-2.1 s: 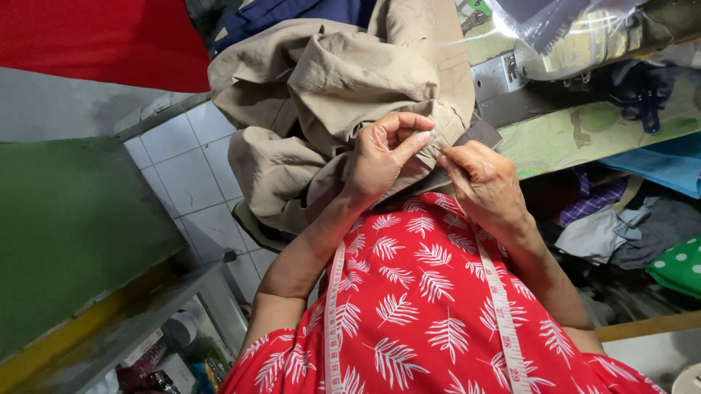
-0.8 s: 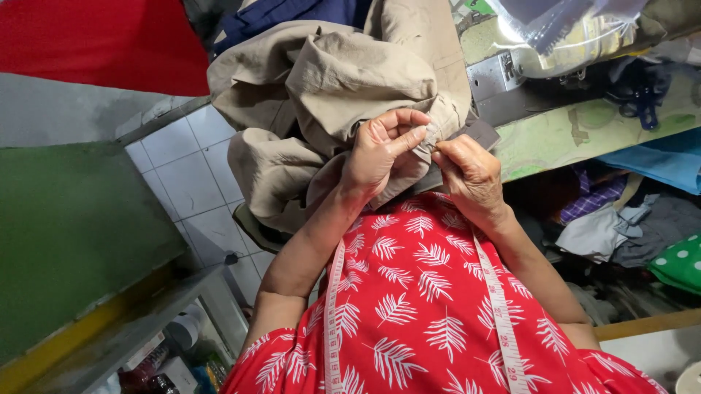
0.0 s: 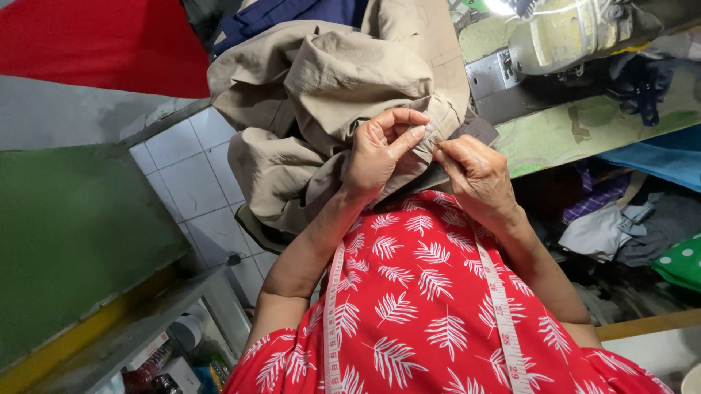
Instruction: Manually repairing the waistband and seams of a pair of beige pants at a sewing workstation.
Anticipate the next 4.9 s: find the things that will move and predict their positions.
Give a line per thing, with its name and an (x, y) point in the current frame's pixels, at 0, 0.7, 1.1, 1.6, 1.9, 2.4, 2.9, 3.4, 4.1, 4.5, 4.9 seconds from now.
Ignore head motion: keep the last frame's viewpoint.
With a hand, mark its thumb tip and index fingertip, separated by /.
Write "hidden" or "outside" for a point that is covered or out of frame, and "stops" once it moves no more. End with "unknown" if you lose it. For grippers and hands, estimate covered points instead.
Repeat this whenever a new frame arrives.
beige pants: (340, 109) (339, 108) (340, 107) (340, 105) (334, 103) (327, 105) (327, 101) (326, 102) (331, 102) stops
red seam ripper: (436, 147) (469, 135) (486, 129) (484, 121) (478, 102) (438, 105) (437, 96) (438, 95) (439, 97) (444, 103) (447, 108)
left hand: (428, 127)/(426, 115) (414, 125)/(415, 114) (413, 130)/(411, 111) (426, 134)/(425, 107) (401, 122)/(398, 84) (412, 107)/(413, 83) (424, 97)/(423, 76) (424, 97)/(422, 75) (421, 99)/(426, 81) (432, 104)/(432, 81) (432, 106)/(433, 84)
right hand: (436, 149)/(434, 154) (462, 124)/(469, 119) (458, 126)/(472, 119) (454, 115)/(469, 102) (456, 97)/(461, 81) (442, 113)/(439, 106) (439, 102)/(440, 102) (442, 99)/(440, 101) (449, 104)/(442, 107) (447, 114)/(446, 114) (454, 110)/(452, 110)

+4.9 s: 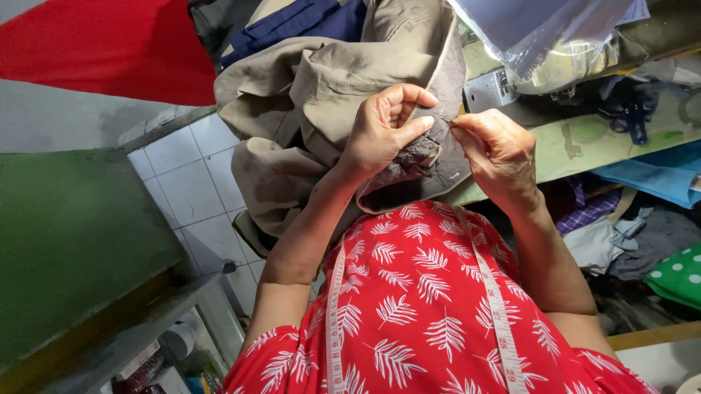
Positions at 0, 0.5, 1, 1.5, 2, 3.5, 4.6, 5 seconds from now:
beige pants: (340, 115) (342, 115) (345, 111) (349, 112) (347, 115) (354, 112) (355, 106) (347, 108)
red seam ripper: (448, 123) (448, 124) (449, 126) (456, 136) (457, 134) (509, 137) (515, 148) (515, 148)
blue thread snips: hidden hidden hidden hidden hidden hidden (534, 167) (477, 125)
left hand: (434, 121)/(434, 99) (434, 123)/(437, 104) (434, 127)/(437, 108) (440, 135)/(442, 113) (441, 135)/(445, 114) (444, 132)/(446, 110) (456, 125)/(456, 99) (448, 124)/(451, 101)
right hand: (454, 124)/(452, 125) (454, 129)/(449, 127) (455, 132)/(450, 130) (463, 141)/(459, 139) (464, 140)/(460, 140) (504, 136)/(513, 132) (541, 179)/(537, 135) (467, 135)/(473, 121)

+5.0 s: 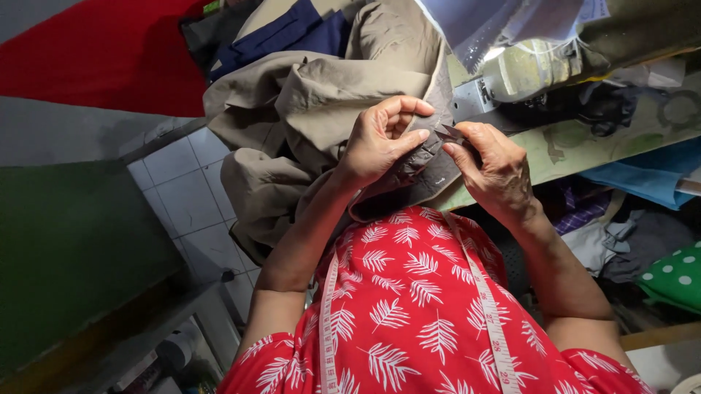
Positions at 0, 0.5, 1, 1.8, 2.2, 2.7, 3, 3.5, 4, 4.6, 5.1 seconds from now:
red seam ripper: (495, 155) (495, 155) (495, 155) (495, 155) (495, 155) (502, 143) (470, 139) (450, 129) (441, 128) stops
blue thread snips: (452, 135) (450, 133) (459, 129) (481, 128) (522, 138) (524, 144) (525, 149) (529, 162) stops
left hand: (427, 134)/(429, 111) (424, 134)/(428, 112) (426, 135)/(430, 113) (419, 123)/(420, 103) (419, 129)/(420, 97) (421, 119)/(420, 94) (429, 121)/(432, 96) stops
right hand: (444, 144)/(450, 130) (447, 138)/(452, 131) (451, 136)/(450, 134) (482, 134)/(481, 122) (523, 148)/(527, 131) (503, 148)/(505, 144) (477, 140)/(476, 132) (456, 131)/(450, 130) (457, 133)/(449, 133) stops

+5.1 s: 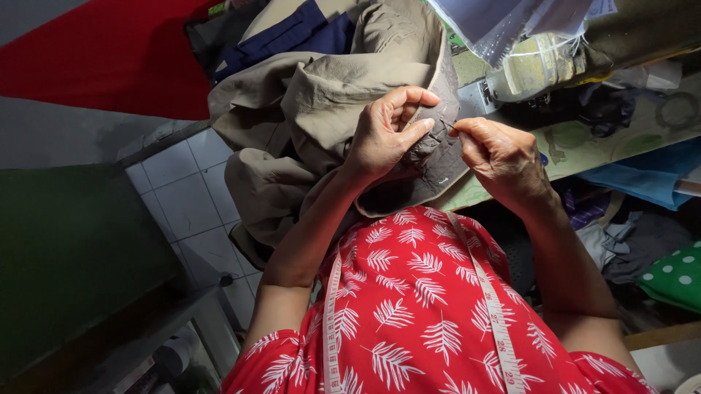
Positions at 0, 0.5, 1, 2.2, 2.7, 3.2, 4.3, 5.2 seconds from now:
red seam ripper: (449, 126) (448, 124) hidden (450, 119) (450, 119) hidden (464, 132) (449, 135)
left hand: (434, 122)/(438, 100) (431, 124)/(440, 104) (439, 116)/(440, 93) (434, 116)/(439, 95) (433, 117)/(439, 96) (432, 115)/(435, 93) (433, 140)/(432, 115) (419, 125)/(409, 117)
right hand: (461, 131)/(448, 130) (459, 122)/(446, 129) (458, 122)/(445, 122) (454, 121)/(449, 127) (456, 121)/(451, 125) (454, 124)/(447, 133) (465, 102)/(460, 106) (428, 125)/(428, 121)

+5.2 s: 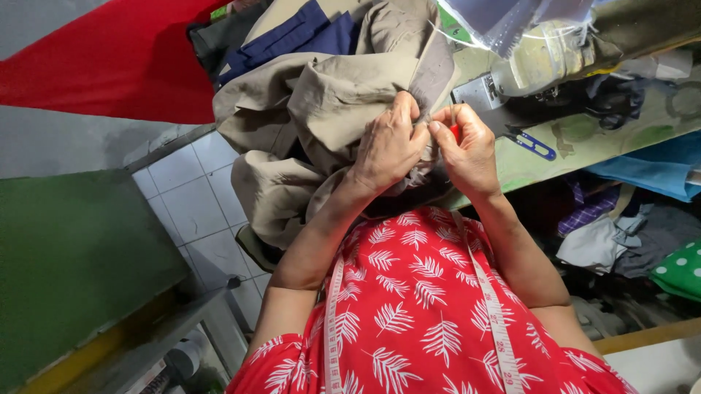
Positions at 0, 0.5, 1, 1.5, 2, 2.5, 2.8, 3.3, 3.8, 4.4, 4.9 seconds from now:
beige pants: (334, 120) (335, 115) (335, 119) (335, 121) (335, 123) (336, 122) (335, 123) (335, 123) (340, 121) (346, 121) (348, 118)
red seam ripper: (455, 132) (451, 128) (443, 134) (442, 134) (442, 135) (446, 133) (457, 130) (465, 130) (475, 143) (514, 159) (514, 159)
left hand: (424, 123)/(414, 116) (409, 117)/(409, 121) (414, 116)/(412, 125) (412, 127)/(412, 136) (407, 128)/(406, 137) (421, 142)/(412, 144) (411, 139)/(409, 137) (415, 138)/(417, 137) (403, 131)/(401, 138) (409, 128)/(408, 134) (410, 130)/(412, 135)
right hand: (433, 124)/(433, 119) (432, 122)/(433, 118) (426, 125)/(434, 126) (425, 128)/(428, 131) (419, 140)/(429, 142) (421, 136)/(421, 138) (429, 132)/(431, 129) (434, 133)/(436, 131) (450, 136)/(457, 119) (535, 134)/(543, 120) (554, 103)/(553, 106)

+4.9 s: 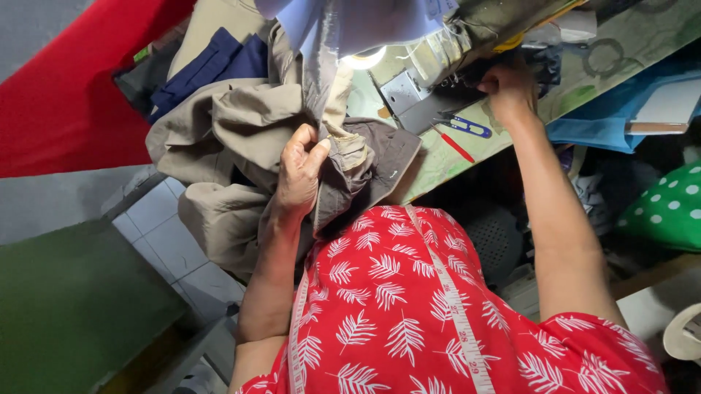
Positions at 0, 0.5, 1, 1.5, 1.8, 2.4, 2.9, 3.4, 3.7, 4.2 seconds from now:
beige pants: (263, 140) (257, 141) (253, 142) (250, 141) (252, 142) (250, 146) (247, 146) (249, 144) (251, 143) (247, 149)
left hand: (327, 140)/(331, 145) (324, 137)/(319, 148) (322, 138)/(317, 150) (317, 141)/(309, 155) (320, 142)/(317, 144) (317, 143)/(314, 148) (316, 144)/(315, 149) (314, 140)/(313, 146) (322, 140)/(319, 144) (324, 136)/(322, 139)
right hand: (483, 83)/(483, 86) (479, 74)/(482, 76) (475, 85)/(482, 76) (456, 82)/(466, 68) (461, 94)/(472, 90) (467, 88)/(465, 93) (449, 94)/(457, 91) (443, 95)/(451, 94) (453, 101)/(458, 104) (343, 142)/(342, 135)

